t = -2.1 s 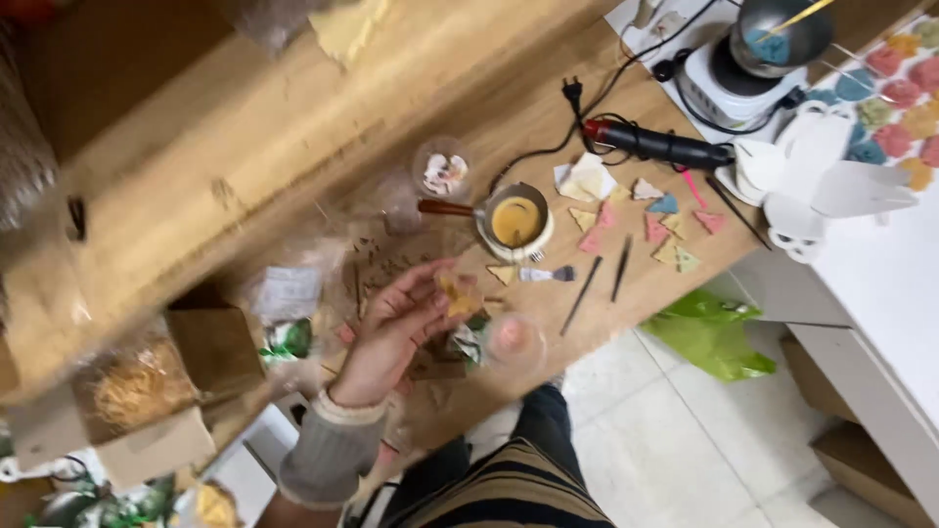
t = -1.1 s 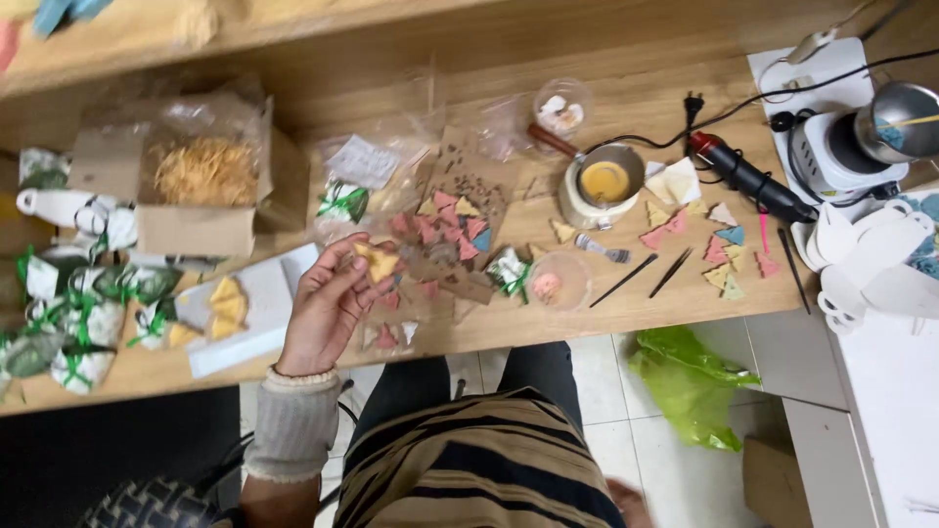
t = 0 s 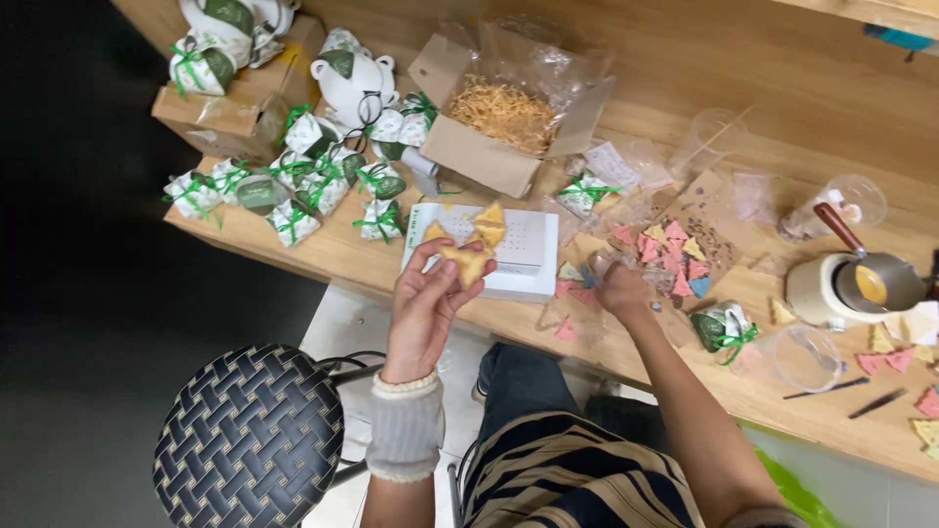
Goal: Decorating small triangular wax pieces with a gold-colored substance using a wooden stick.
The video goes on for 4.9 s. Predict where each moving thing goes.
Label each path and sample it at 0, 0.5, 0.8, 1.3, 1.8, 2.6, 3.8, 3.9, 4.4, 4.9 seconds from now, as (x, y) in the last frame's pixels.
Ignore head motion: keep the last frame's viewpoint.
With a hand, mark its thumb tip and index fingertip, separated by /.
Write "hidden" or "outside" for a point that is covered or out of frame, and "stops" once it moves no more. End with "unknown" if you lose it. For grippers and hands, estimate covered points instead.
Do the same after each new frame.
yellow triangular wax piece: (468, 264) (641, 300) (784, 358) (769, 373) (754, 359) (766, 357) (755, 345) stops
long thin wooden stick: hidden (803, 377) outside outside (925, 465) (890, 435) (867, 436) (859, 434) (869, 437) (873, 434)
left hand: (450, 265)/(452, 242) (633, 281)/(657, 265) (787, 336)/(814, 331) (784, 328)/(814, 360) (765, 323)/(795, 335) (758, 326)/(784, 319) (743, 321)/(764, 307) stops
right hand: (593, 289)/(607, 279) (784, 361)/(785, 347) outside outside (852, 395)/(854, 381) (824, 369)/(825, 358) (806, 366)/(809, 360) (804, 365)/(810, 359) (805, 362)/(812, 354) (802, 359)/(806, 350)

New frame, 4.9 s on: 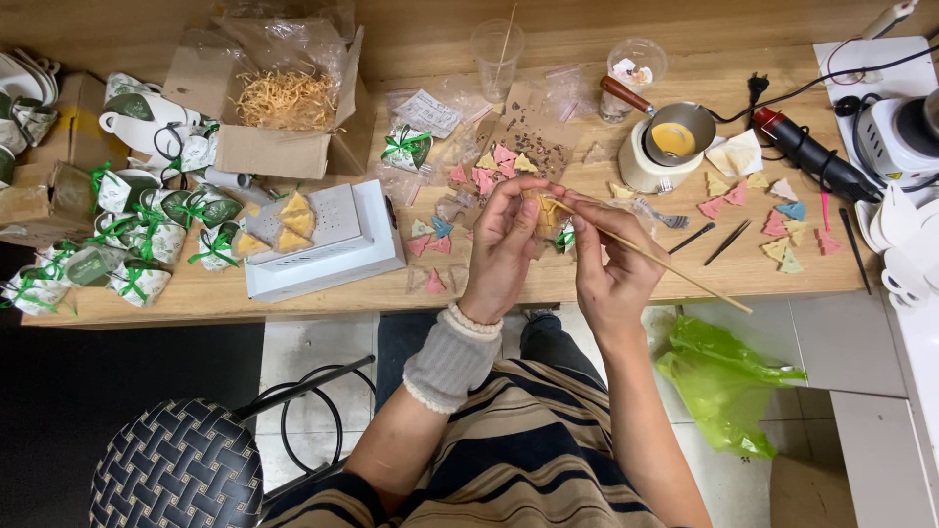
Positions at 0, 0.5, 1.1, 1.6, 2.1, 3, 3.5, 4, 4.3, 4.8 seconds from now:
yellow triangular wax piece: (549, 214) (549, 214) (548, 213) (547, 212) (545, 210) (529, 208) (534, 205) (537, 207) stops
long thin wooden stick: (650, 257) (640, 264) (643, 258) (643, 255) (663, 255) (650, 256) (646, 255) (647, 249) (650, 241) (663, 232)
left hand: (528, 203)/(543, 182) (529, 203)/(542, 183) (526, 201)/(540, 181) (526, 201)/(539, 182) (522, 199)/(536, 179) (505, 199)/(515, 183) (511, 197)/(522, 182) (517, 204)/(524, 186) (514, 207)/(519, 191) (519, 209)/(527, 196)

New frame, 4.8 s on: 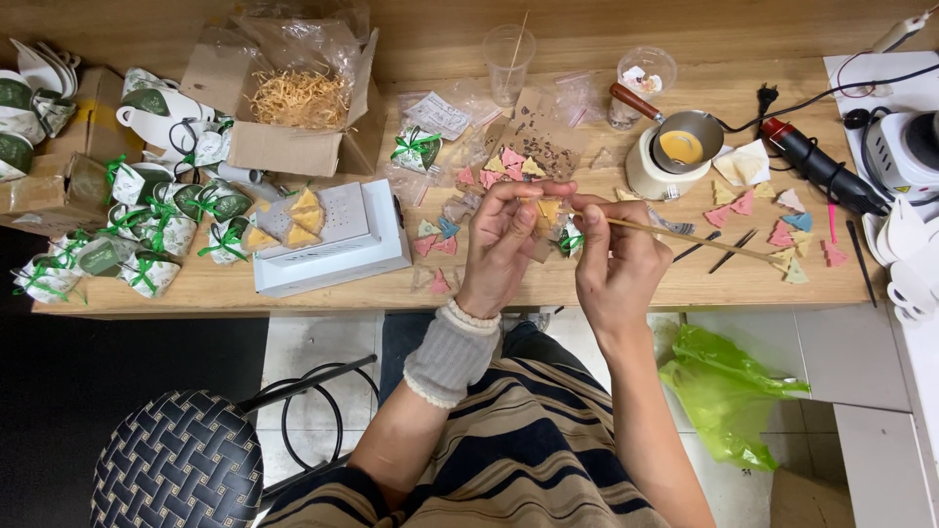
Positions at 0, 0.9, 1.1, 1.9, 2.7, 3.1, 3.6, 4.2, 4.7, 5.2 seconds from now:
yellow triangular wax piece: (547, 213) (543, 210) (544, 209) (544, 210) (547, 231) stops
long thin wooden stick: (672, 235) (677, 228) (670, 218) (677, 218) (653, 266) (642, 269) (633, 271) (635, 268) (633, 270) (627, 278)
left hand: (529, 208)/(538, 195) (520, 205)/(531, 189) (520, 202)/(530, 188) (521, 204)/(532, 190) (531, 199)/(558, 198) stops
right hand: (593, 204)/(591, 210) (590, 209)/(590, 222) (589, 212)/(587, 223) (587, 208)/(587, 220) (583, 224)/(585, 220) (573, 229)/(574, 228) (570, 231)/(571, 228) (572, 230)/(571, 226) (568, 237)/(570, 235) (566, 240)/(570, 237)

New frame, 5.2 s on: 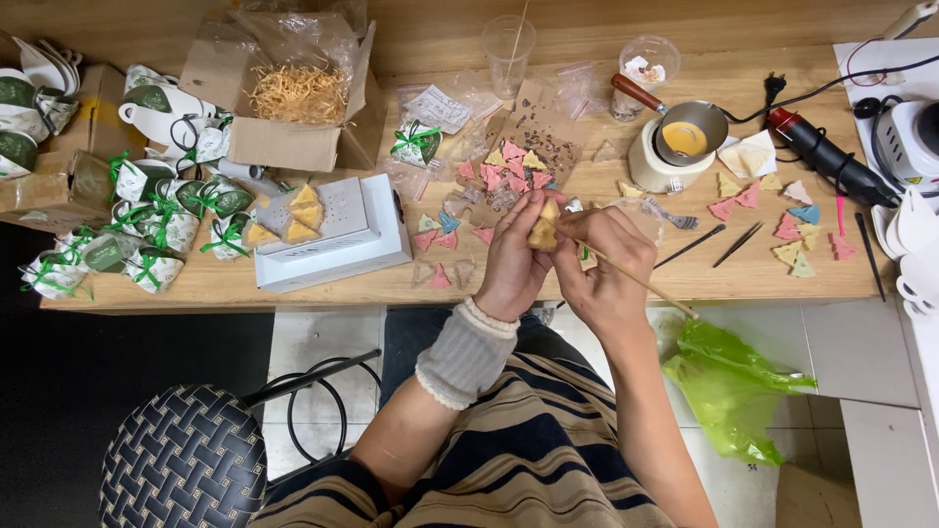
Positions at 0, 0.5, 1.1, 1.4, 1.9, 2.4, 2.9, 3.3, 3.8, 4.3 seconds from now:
yellow triangular wax piece: (544, 227) (540, 223) (535, 222) (533, 220) (533, 221) (540, 221) (544, 226) (547, 201) hidden hidden
long thin wooden stick: (628, 274) (622, 278) (616, 279) (610, 289) (614, 280) (619, 279) (637, 273) (660, 254) (775, 310) (660, 291)
left hand: (532, 195)/(556, 198) (528, 193)/(551, 196) (527, 189)/(549, 196) (525, 189)/(546, 195) (522, 189)/(543, 195) (529, 193)/(548, 198) (533, 191)/(553, 198) (535, 172)/(556, 179) (632, 258)/(641, 237) (627, 240)/(653, 178)
right hand: (566, 236)/(570, 233) (559, 241)/(559, 236) (549, 250)/(546, 242) (544, 251)/(543, 243) (543, 254)/(540, 244) (549, 250)/(550, 240) (562, 243)/(566, 237) (592, 234)/(592, 228) (730, 259)/(718, 250) (658, 241)/(655, 228)

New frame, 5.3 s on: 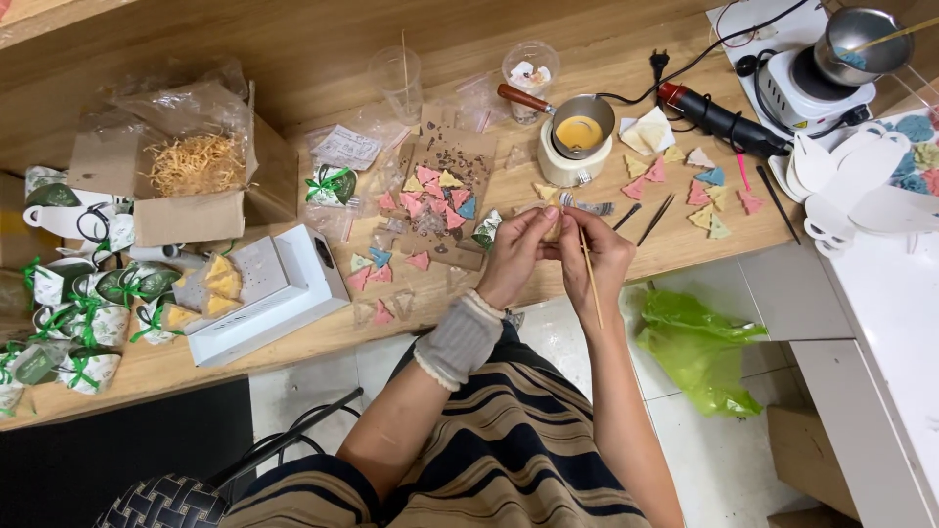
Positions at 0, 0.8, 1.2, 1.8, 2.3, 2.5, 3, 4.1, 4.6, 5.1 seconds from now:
yellow triangular wax piece: (552, 229) (528, 229) (530, 233) (529, 217) (523, 228) (520, 228) (544, 215) (518, 235) (524, 239) (518, 226)
long thin wooden stick: (590, 276) (562, 267) (562, 267) (548, 258) (546, 257) (549, 259) (575, 268) (556, 263) (584, 251) (612, 223)
left hand: (547, 213)/(567, 218) (524, 204)/(544, 219) (525, 208)/(545, 222) (514, 203)/(540, 205) (514, 210)/(528, 200) (512, 208)/(525, 196) (425, 216)/(452, 213) (492, 212)/(518, 239) (507, 224)/(527, 233) (495, 211)/(519, 216)
right hand: (567, 218)/(566, 209) (529, 243)/(544, 206) (534, 245)/(543, 204) (525, 235)/(539, 229) (530, 229)/(536, 228) (534, 228)/(538, 229) (551, 224)/(555, 228) (532, 242)/(534, 236) (581, 222)/(576, 220) (597, 215)/(624, 216)

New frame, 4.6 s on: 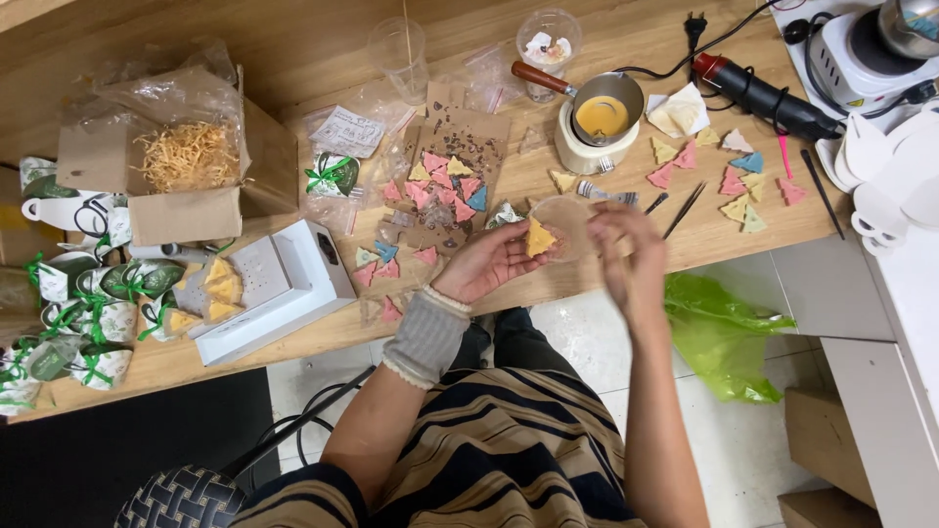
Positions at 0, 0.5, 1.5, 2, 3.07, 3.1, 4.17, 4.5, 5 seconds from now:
yellow triangular wax piece: (538, 238) (532, 225) (557, 232) (556, 229) (561, 233) (560, 233) (565, 215) stops
long thin wooden stick: (605, 257) (636, 209) (641, 253) (633, 247) (639, 234) (641, 234) (642, 241) (639, 238) (630, 245)
small metal fork: (607, 194) (607, 194) (595, 221) (598, 219) (613, 218) (613, 218) (603, 225) stops
left hand: (520, 222)/(542, 230) (507, 208)/(533, 213) (544, 219)/(569, 212) (548, 225)/(565, 210) (552, 221)/(565, 211) (551, 219)/(565, 210) (554, 219)/(567, 198) stops
right hand: (602, 225)/(597, 222) (620, 200)/(649, 201) (626, 208)/(622, 206) (634, 203)/(631, 203) (645, 208)/(645, 204) (647, 208)/(646, 204) (646, 211)/(642, 209) (644, 211)/(639, 210) (640, 217)/(636, 216)

